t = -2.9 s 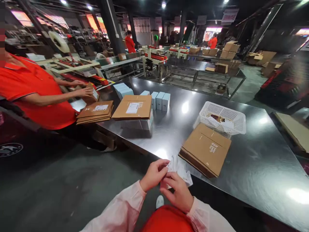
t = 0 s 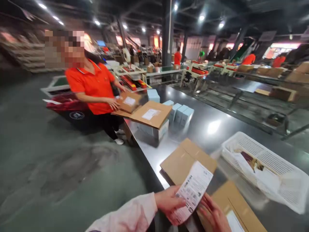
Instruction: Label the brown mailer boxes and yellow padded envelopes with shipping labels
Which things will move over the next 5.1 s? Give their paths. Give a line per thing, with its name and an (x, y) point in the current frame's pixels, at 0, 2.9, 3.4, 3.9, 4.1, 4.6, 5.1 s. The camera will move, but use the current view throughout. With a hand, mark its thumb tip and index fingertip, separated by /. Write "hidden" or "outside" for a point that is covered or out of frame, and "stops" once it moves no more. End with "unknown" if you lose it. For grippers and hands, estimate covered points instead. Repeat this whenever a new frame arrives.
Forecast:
flat brown mailer boxes: (234, 209) (233, 223) (233, 223) (233, 223) (231, 228) outside outside
flat brown mailer boxes: (187, 164) (198, 177) (194, 169) (192, 174) stops
white shipping label: (235, 222) outside outside outside (228, 226) outside outside
long white shipping label: (193, 190) (179, 210) (161, 191) (172, 203) (171, 197) (177, 206) (176, 191)
left hand: (185, 205)/(192, 198) (180, 208)/(178, 209) (155, 197)/(159, 194) (175, 195)/(175, 194) (174, 189)/(173, 192) (181, 199)/(178, 199) (171, 197)/(169, 198)
right hand: (201, 198)/(197, 192) (192, 231)/(191, 204) (178, 188)/(180, 175) (180, 195)/(178, 190) (204, 219)/(212, 209) (182, 198)/(181, 196) (196, 172)/(196, 175)

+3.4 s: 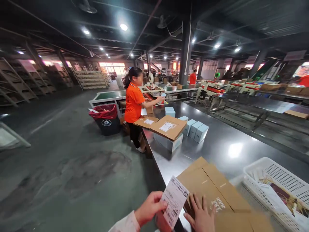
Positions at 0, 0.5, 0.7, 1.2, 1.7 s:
flat brown mailer boxes: (246, 224) (246, 224) outside outside outside
long white shipping label: (173, 200) (183, 219) (182, 212) (188, 225) (187, 211)
left hand: (168, 203)/(170, 204) (187, 209)/(186, 210) (186, 203)/(184, 209) (193, 217)/(189, 219) (182, 214)/(179, 217)
right hand: (189, 208)/(191, 195) (191, 212)/(189, 208) outside (193, 216)/(192, 216) (210, 194)/(210, 198)

